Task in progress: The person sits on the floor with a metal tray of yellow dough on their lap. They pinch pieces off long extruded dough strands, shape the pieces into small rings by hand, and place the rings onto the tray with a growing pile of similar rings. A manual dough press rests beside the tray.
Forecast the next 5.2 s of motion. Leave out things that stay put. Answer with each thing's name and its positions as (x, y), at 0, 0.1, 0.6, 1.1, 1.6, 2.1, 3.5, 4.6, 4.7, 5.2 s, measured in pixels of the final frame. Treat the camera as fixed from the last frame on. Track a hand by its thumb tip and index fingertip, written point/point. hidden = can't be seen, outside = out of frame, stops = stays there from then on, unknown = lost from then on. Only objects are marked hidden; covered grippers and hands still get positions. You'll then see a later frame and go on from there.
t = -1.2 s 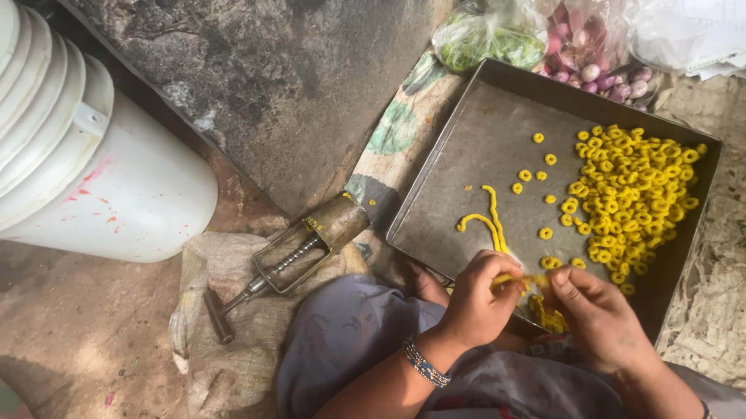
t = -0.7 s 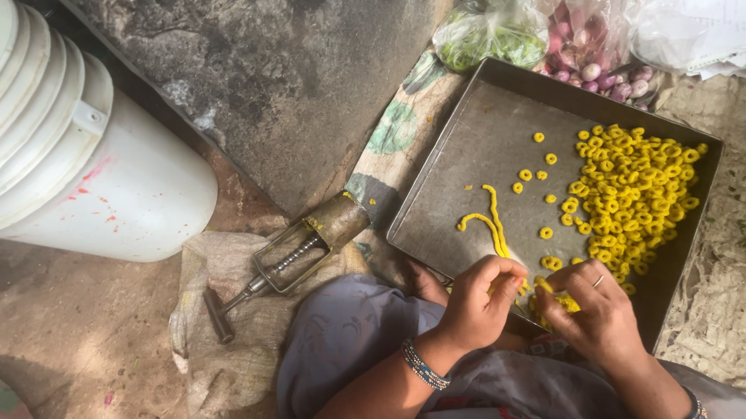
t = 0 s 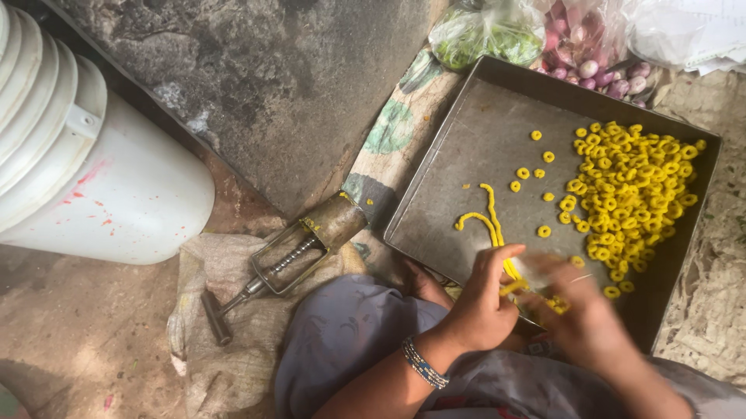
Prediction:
short yellow dough strand: (512, 287) (508, 293) (507, 280) (517, 286) (513, 282) (520, 274) hidden hidden hidden hidden
long yellow dough strand: (494, 215) (494, 215) (494, 215) (494, 215) (494, 215) (494, 215) (497, 221) (519, 295) (519, 303) (524, 324)
small yellow dough ring: hidden hidden hidden (536, 281) (612, 293) stops
left hand: (507, 300)/(518, 248) (512, 301)/(518, 253) (514, 281)/(516, 269) (502, 285)/(525, 276) (502, 290)/(517, 254) (510, 280)/(516, 270) (480, 257)/(482, 230) (520, 290)/(525, 282) (518, 302)/(527, 290) (503, 319)/(516, 268)
right hand: (540, 295)/(540, 260) (526, 301)/(519, 281) (532, 293)/(539, 281) (535, 293)/(545, 281) (541, 288)/(539, 261) (537, 283)/(528, 283) (514, 254)/(512, 239) (538, 296)/(548, 280) (532, 298)/(545, 282) (536, 310)/(537, 283)

